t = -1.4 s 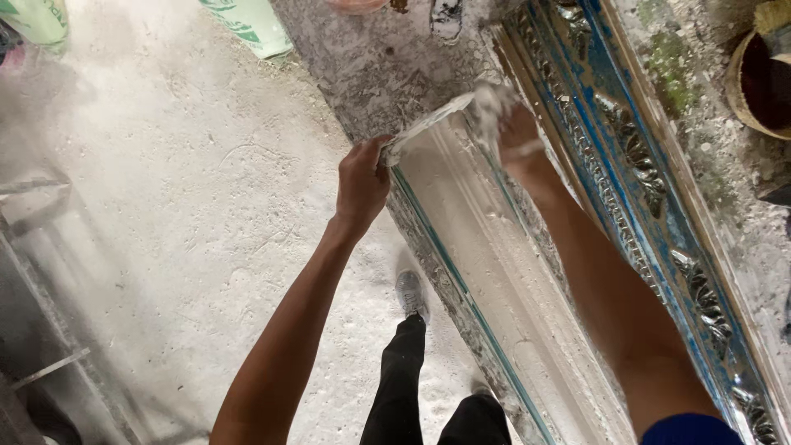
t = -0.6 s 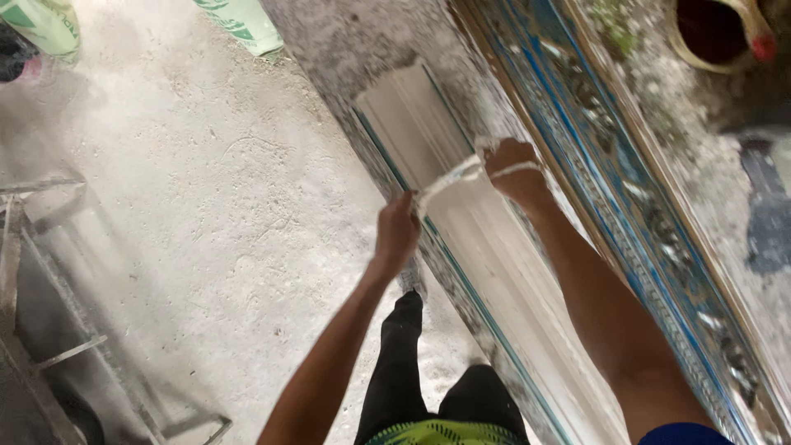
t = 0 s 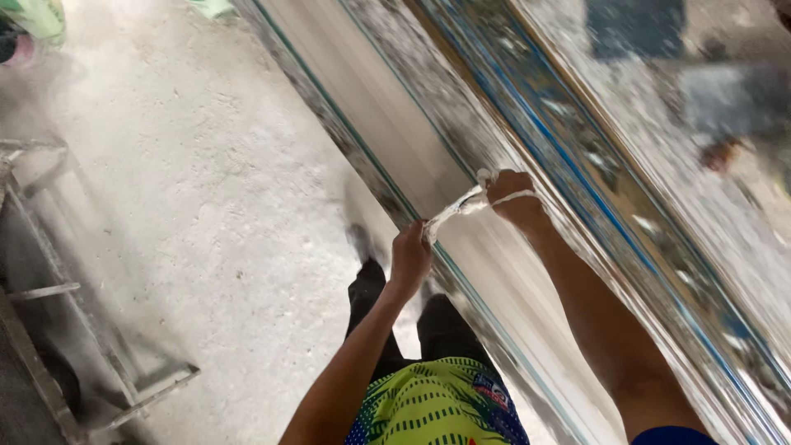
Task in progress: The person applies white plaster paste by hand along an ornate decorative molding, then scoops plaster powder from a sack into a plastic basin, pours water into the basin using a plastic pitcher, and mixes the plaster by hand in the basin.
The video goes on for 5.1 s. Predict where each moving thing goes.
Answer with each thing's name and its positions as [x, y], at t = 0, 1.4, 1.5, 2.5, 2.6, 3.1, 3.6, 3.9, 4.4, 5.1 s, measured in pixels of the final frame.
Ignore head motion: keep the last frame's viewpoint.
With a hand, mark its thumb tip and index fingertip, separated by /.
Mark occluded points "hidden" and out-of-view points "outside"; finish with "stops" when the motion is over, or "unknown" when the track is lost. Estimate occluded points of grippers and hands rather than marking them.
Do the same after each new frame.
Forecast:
metal profile scraper blade: [457, 205] outside outside outside outside [427, 404] [349, 276] [299, 183] [181, 58] outside
left hand: [422, 234]/[425, 219] outside outside outside outside outside/[427, 426] [345, 317]/[349, 301] [297, 226]/[304, 213] [177, 99]/[184, 93] outside
right hand: [485, 188]/[495, 184] outside outside outside outside [593, 319]/[568, 303] [504, 311]/[511, 289] [422, 189]/[439, 170] outside outside

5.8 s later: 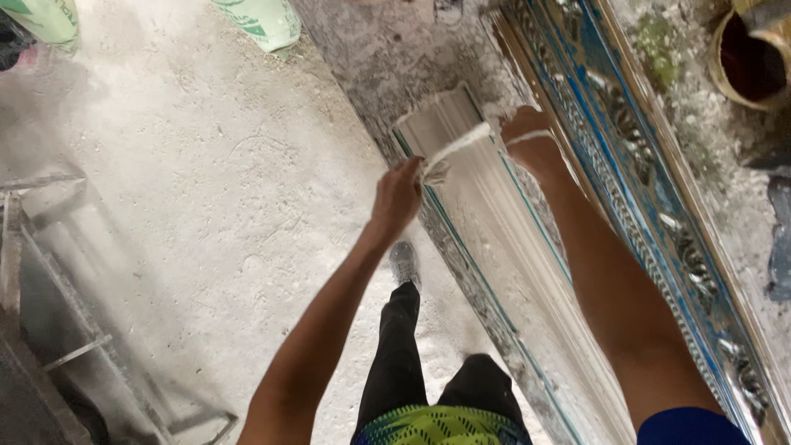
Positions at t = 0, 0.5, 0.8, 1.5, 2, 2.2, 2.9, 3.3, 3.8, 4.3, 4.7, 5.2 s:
metal profile scraper blade: [455, 146] [529, 281] [567, 355] outside outside outside outside outside outside outside outside [463, 367]
left hand: [421, 165]/[431, 152] [496, 317]/[506, 300] [538, 392]/[548, 378] outside outside outside outside outside outside outside outside [456, 414]/[454, 393]
right hand: [508, 138]/[514, 136] [562, 259]/[567, 258] [592, 328]/[599, 331] outside outside outside outside outside outside outside/[703, 442] outside [522, 279]/[529, 276]

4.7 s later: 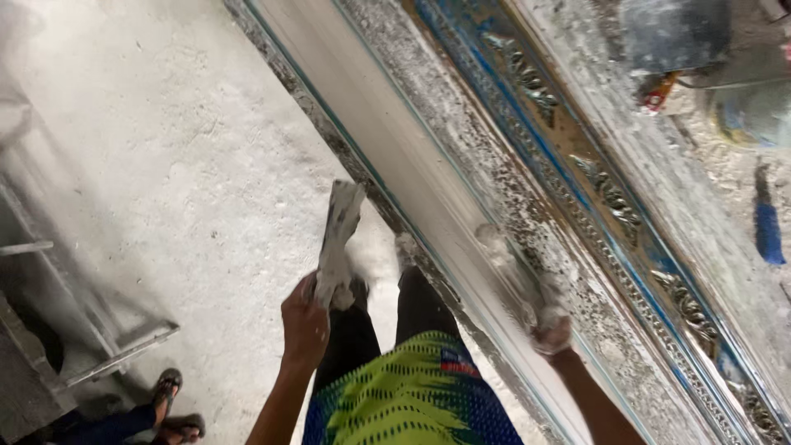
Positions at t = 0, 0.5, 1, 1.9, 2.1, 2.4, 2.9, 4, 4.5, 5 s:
metal profile scraper blade: [337, 242] [257, 107] outside outside outside outside [310, 12] [474, 246] [554, 346] outside
left hand: [328, 283]/[330, 268] [247, 146]/[254, 136] outside outside outside outside [258, 29]/[264, 8] [441, 280]/[446, 260] [526, 385]/[530, 365] outside
right hand: [506, 288]/[514, 253] [381, 98]/[391, 98] outside outside outside outside [355, 9]/[369, 16] [504, 234]/[512, 234] [583, 319]/[589, 322] [692, 441]/outside

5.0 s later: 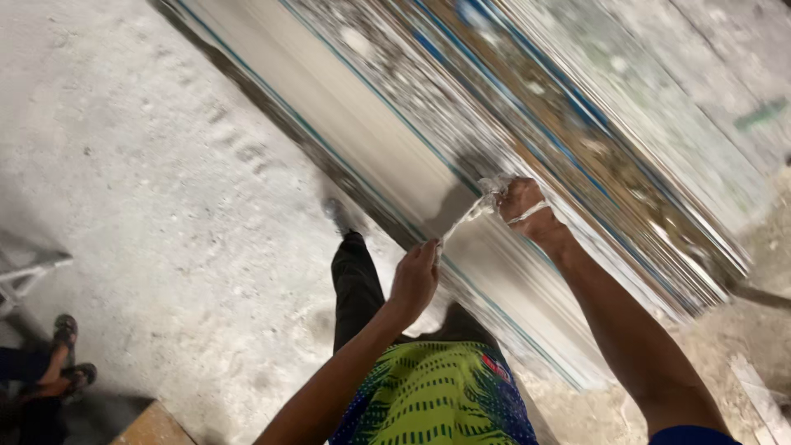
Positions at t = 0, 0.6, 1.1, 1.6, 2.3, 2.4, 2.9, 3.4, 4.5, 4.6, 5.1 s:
metal profile scraper blade: [463, 220] [613, 382] [649, 345] [425, 239] [131, 62] [84, 16] outside outside outside outside outside
left hand: [437, 262]/[438, 242] [584, 420]/[592, 399] [607, 385]/[619, 366] [416, 283]/[425, 271] [99, 96]/[117, 88] [62, 50]/[75, 42] outside outside outside outside outside
right hand: [511, 176]/[506, 180] [646, 354]/[638, 343] [680, 366]/[637, 345] [532, 286]/[523, 269] [144, 45]/[172, 14] [88, 22]/outside outside outside outside outside outside

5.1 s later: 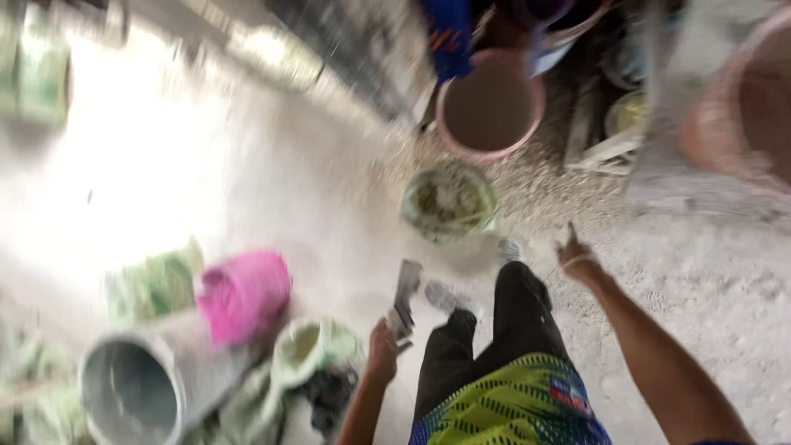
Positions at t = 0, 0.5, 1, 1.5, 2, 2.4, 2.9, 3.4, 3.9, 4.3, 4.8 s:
metal profile scraper blade: [404, 299] [463, 161] [466, 157] [458, 179] [453, 171] [462, 153] [461, 152] [466, 168] hidden hidden hidden
left hand: [392, 321]/[397, 310] [443, 176]/[450, 177] [458, 146]/[460, 156] [452, 165]/[448, 168] [448, 161]/[447, 160] [461, 129]/[461, 120] [458, 133]/[458, 135] [473, 153]/[471, 147] [467, 158]/[465, 157] [471, 158]/[470, 159] [481, 163]/[478, 160]
right hand: [549, 240]/[572, 212] [509, 175]/[511, 160] [476, 124]/[468, 125] [472, 131]/[464, 132] [469, 125]/[461, 124] [467, 143]/[463, 141] [472, 151]/[471, 150] [475, 139]/[475, 137] [458, 130]/[462, 128] [457, 132]/[456, 131] [453, 152]/[453, 151]

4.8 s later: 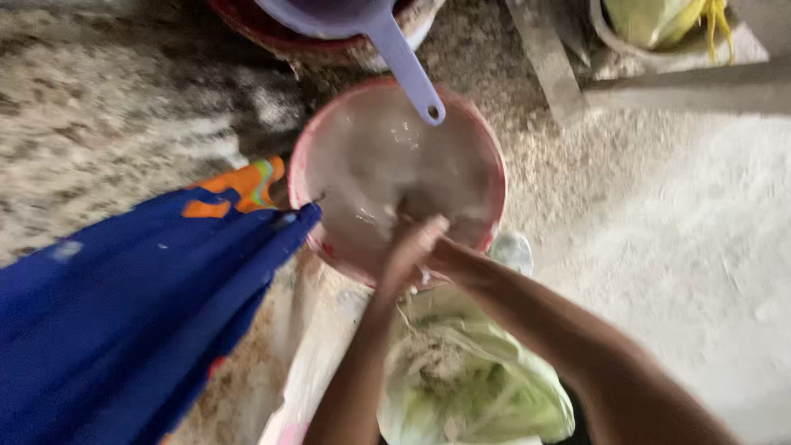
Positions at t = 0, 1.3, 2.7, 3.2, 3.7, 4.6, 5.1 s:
metal profile scraper blade: hidden [396, 205] [401, 241] [419, 215] [408, 215] [393, 245] [763, 385]
left hand: [429, 211]/[421, 204] [404, 206]/[388, 193] [399, 172]/[383, 164] [409, 225]/[401, 210] [441, 243]/[401, 207] [417, 269]/[428, 263] [448, 388]/[443, 403]
right hand: [382, 230]/[380, 223] [396, 170]/[385, 177] [387, 198]/[382, 202] [418, 142]/[417, 156] [394, 171]/[394, 173] [433, 272]/[431, 269] [783, 400]/[766, 384]

